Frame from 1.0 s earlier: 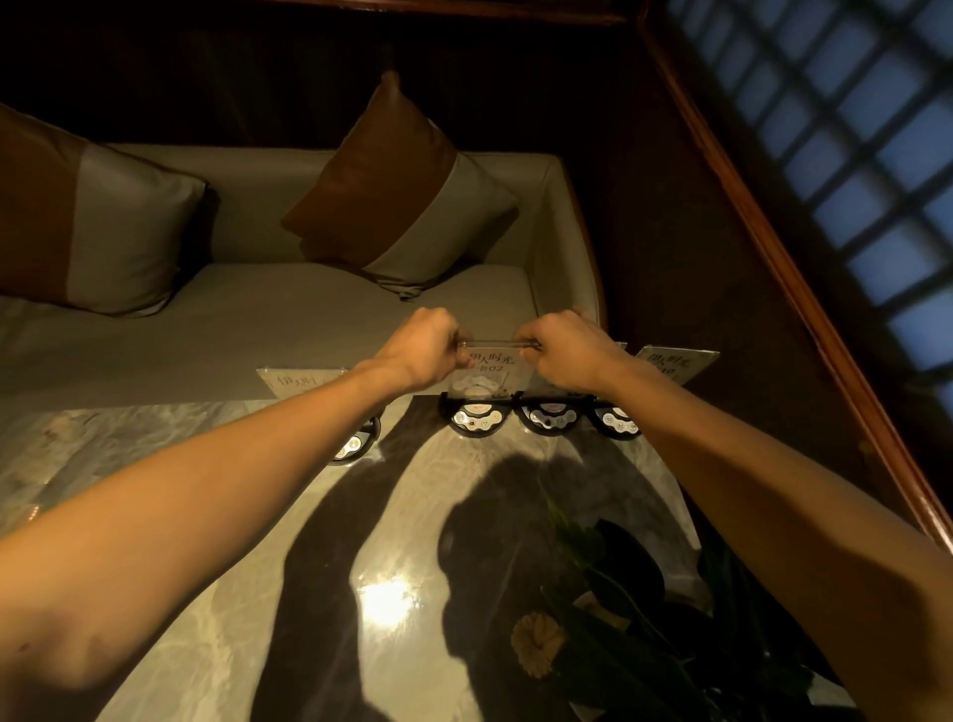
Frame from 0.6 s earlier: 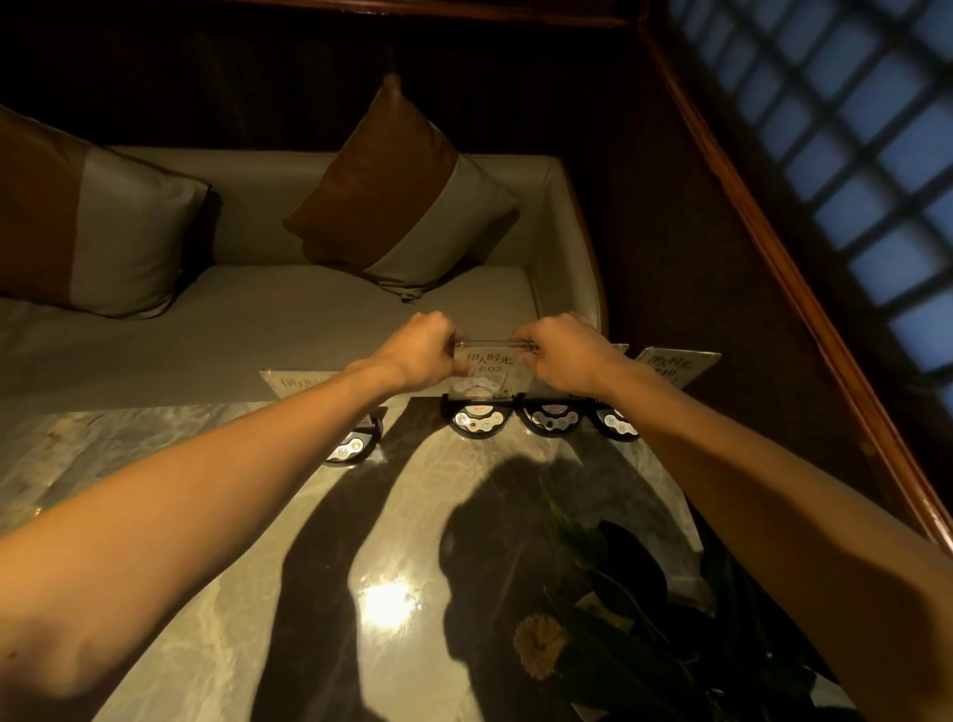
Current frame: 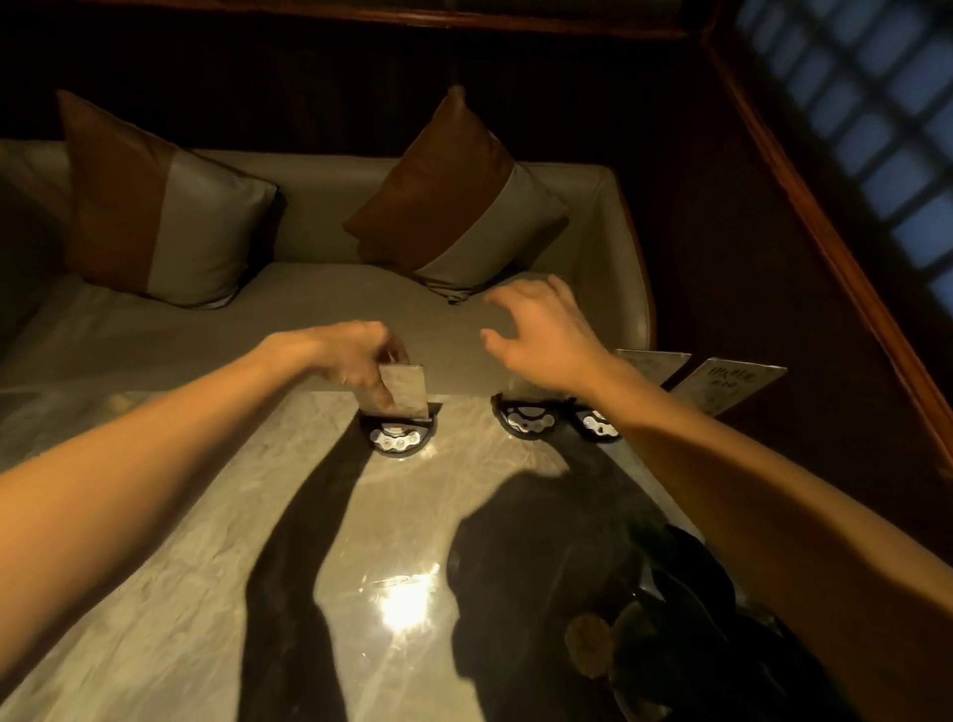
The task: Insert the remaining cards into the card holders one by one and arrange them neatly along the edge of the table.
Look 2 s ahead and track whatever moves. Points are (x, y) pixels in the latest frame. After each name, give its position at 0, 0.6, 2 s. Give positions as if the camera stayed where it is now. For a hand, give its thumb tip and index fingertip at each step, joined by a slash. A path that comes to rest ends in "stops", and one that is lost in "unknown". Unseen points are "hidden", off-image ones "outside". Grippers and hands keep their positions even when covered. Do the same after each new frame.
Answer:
clear card holder with black round base: (396, 408) (423, 392) (453, 387)
left hand: (387, 409)/(396, 374) (413, 363)/(414, 357) (450, 359)/(450, 352)
right hand: (478, 334)/(482, 300) (449, 343)/(440, 343) (487, 346)/(480, 346)

